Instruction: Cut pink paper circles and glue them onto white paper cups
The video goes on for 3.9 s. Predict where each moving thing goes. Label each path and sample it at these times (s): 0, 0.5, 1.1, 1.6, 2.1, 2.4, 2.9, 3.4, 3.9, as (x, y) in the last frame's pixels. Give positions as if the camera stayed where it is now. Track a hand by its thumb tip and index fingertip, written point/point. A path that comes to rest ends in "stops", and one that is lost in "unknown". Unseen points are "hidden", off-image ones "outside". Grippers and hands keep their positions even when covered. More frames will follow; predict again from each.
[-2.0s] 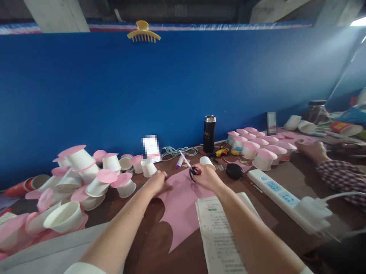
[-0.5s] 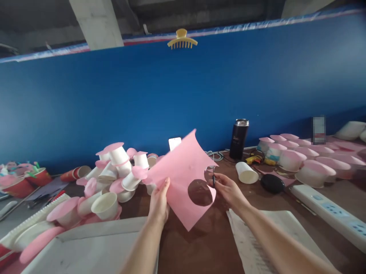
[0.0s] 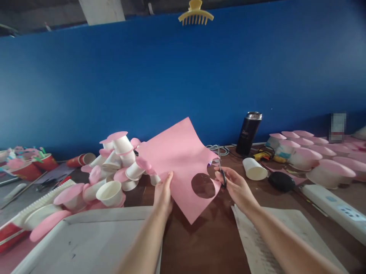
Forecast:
pink paper sheet: (180, 164) (174, 173) (188, 171) (169, 150) (177, 171) (182, 170) stops
black-handled scissors: (221, 172) (210, 206) (218, 179) (209, 195) (212, 195) (206, 189) stops
left hand: (174, 171)/(175, 172) (170, 173)/(170, 175) (180, 174)/(184, 174) (169, 168)/(171, 166) (176, 174)/(178, 174) (178, 173)/(179, 171) stops
right hand: (216, 173)/(215, 169) (211, 217)/(208, 215) (218, 182)/(209, 178) (203, 202)/(202, 201) (203, 198)/(201, 196) (201, 197)/(201, 197) (200, 198)/(199, 196) (200, 198)/(199, 194) (200, 198)/(197, 190)

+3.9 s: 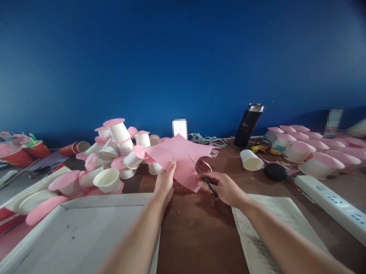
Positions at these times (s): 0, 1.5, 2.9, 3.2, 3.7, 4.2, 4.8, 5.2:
pink paper sheet: (181, 158) (185, 166) (183, 172) (183, 172) (183, 171) (184, 172) (185, 173) (187, 169)
black-handled scissors: (204, 177) (203, 180) (204, 185) (204, 184) (205, 183) (204, 183) (205, 183) (209, 188)
left hand: (176, 160)/(179, 159) (178, 161)/(179, 160) (185, 172)/(184, 165) (184, 171)/(184, 164) (182, 170)/(182, 164) (183, 170)/(183, 166) (183, 170)/(183, 167) (183, 170)/(179, 164)
right hand: (199, 185)/(195, 179) (199, 188)/(194, 181) (198, 189)/(197, 193) (199, 188)/(196, 190) (200, 191)/(195, 187) (199, 188)/(203, 194) (200, 188)/(202, 194) (206, 193)/(208, 195)

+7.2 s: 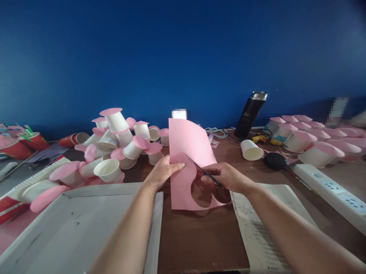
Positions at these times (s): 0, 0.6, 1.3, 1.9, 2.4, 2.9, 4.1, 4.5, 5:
pink paper sheet: (190, 157) (192, 156) (191, 162) (191, 161) (191, 159) (194, 160) (195, 163) stops
left hand: (186, 164)/(187, 159) (186, 163)/(185, 158) (187, 162)/(186, 158) (184, 160)/(183, 155) (188, 165)/(187, 158) (188, 168)/(187, 161) (189, 169)/(186, 161) (188, 169)/(188, 160) (189, 172)/(189, 158)

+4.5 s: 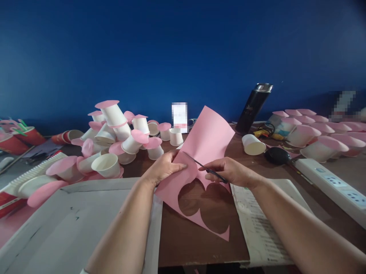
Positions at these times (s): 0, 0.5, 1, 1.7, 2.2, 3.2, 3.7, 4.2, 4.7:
pink paper sheet: (197, 158) (196, 159) (197, 161) (196, 162) (196, 163) (215, 145) (203, 156) (200, 156) (197, 157)
black-handled scissors: (206, 168) (207, 170) (208, 172) (206, 172) (206, 173) (210, 157) (207, 159) stops
left hand: (189, 164)/(188, 155) (190, 167)/(190, 152) (190, 169)/(191, 154) (189, 172)/(192, 154) (190, 173)/(192, 156) (190, 149)/(212, 159) (182, 146)/(188, 148) unknown
right hand: (204, 175)/(199, 171) (206, 178)/(200, 173) (206, 179)/(200, 174) (205, 179)/(198, 175) (206, 180)/(199, 175) (213, 159)/(200, 160) (204, 162)/(196, 157) (201, 165)/(196, 158) (201, 165)/(197, 159)

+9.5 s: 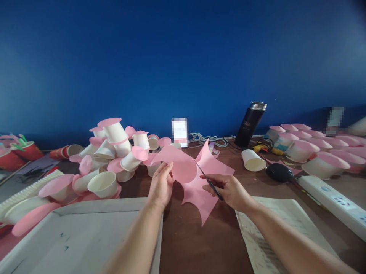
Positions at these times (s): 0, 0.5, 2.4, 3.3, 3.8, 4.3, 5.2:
left hand: (175, 163)/(172, 170) (171, 167)/(168, 163) unknown

